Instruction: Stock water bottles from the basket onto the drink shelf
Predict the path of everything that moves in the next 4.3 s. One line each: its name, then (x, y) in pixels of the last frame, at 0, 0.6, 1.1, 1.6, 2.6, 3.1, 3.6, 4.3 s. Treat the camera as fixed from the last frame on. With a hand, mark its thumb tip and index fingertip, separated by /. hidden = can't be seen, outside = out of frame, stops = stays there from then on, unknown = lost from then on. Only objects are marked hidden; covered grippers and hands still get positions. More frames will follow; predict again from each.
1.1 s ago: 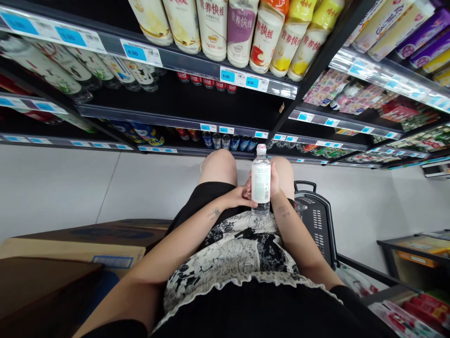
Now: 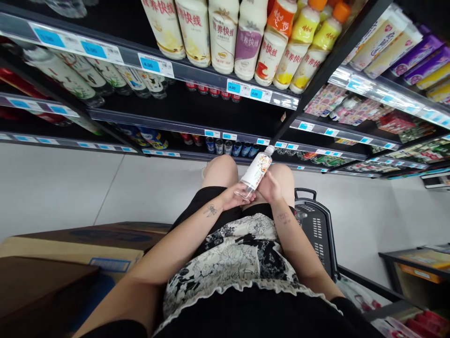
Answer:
clear water bottle with white label and pink cap: (257, 173) (260, 172) (247, 175) (156, 129) (103, 96) (80, 81) hidden hidden
left hand: (248, 187)/(254, 192) (247, 181)/(254, 188) (253, 187)/(245, 169) (170, 130)/(152, 125) unknown
right hand: (267, 171)/(257, 169) (256, 174)/(252, 173) (237, 191)/(242, 179) (226, 193)/(232, 175) (223, 182)/(232, 172) (221, 182)/(229, 173) (219, 176)/(229, 170) (218, 182)/(227, 171)

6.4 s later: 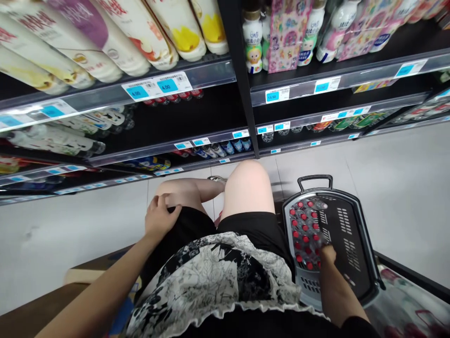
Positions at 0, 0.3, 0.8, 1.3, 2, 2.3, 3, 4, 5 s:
clear water bottle with white label and pink cap: (316, 239) (321, 249) (330, 250) (221, 274) (192, 218) (203, 210) (203, 212) stops
left hand: (180, 204)/(169, 194) (187, 202)/(178, 191) (219, 213)/(223, 197) (201, 205)/(216, 193) (180, 241)/(211, 229) (199, 249)/(215, 225) (202, 252)/(216, 230) stops
right hand: (325, 243)/(324, 247) (333, 253)/(329, 258) (347, 249)/(350, 251) outside/(276, 331) (186, 187)/(193, 185) (217, 188)/(198, 194) (212, 191)/(201, 198) stops

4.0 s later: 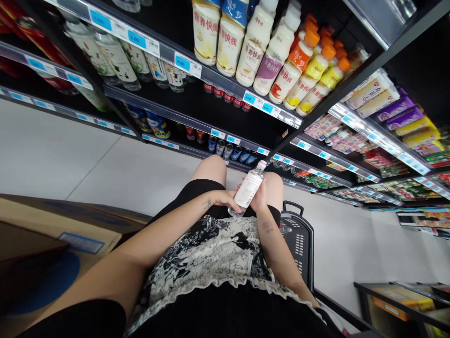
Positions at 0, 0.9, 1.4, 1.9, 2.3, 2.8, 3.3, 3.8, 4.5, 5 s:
left hand: (241, 214)/(248, 206) (241, 215)/(249, 205) (241, 214)/(249, 205) (247, 205)/(249, 196) (248, 204)/(247, 191) (241, 200)/(246, 204) (249, 204)/(251, 191) (243, 207)/(247, 199) (241, 208)/(247, 201) (246, 205)/(245, 191)
right hand: (266, 177)/(244, 179) (265, 176)/(244, 179) (265, 176)/(244, 179) (268, 179)/(253, 177) (258, 179)/(254, 174) (260, 178)/(246, 176) (255, 179)/(250, 175) stops

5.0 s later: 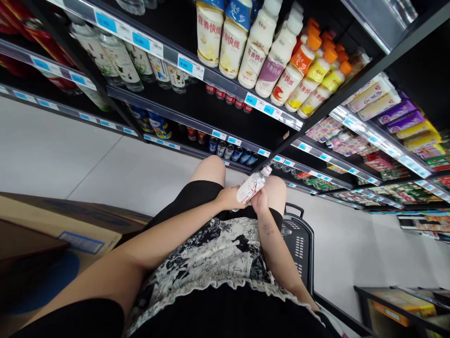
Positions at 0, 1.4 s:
clear water bottle with white label and pink cap: (251, 187) (227, 189)
left hand: (247, 206)/(245, 192) (230, 187)/(224, 175)

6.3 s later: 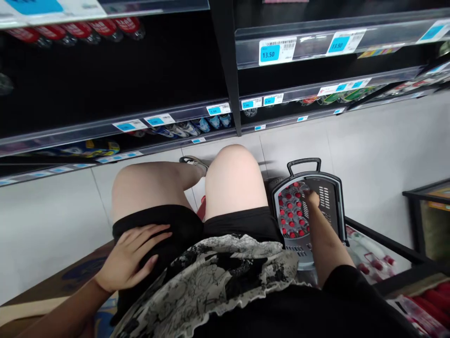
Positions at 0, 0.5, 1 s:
clear water bottle with white label and pink cap: (304, 194) (321, 210) outside
left hand: (157, 252)/(172, 237) (160, 264)/(172, 243) (187, 263)/(206, 235)
right hand: (305, 192)/(308, 194) (337, 210)/(336, 216) unknown

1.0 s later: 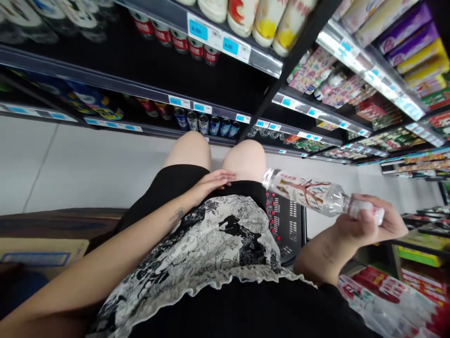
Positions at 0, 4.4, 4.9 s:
clear water bottle with white label and pink cap: (313, 194) (245, 174) (245, 173)
left hand: (226, 178)/(233, 174) (236, 216)/(238, 171) (236, 214)/(237, 170)

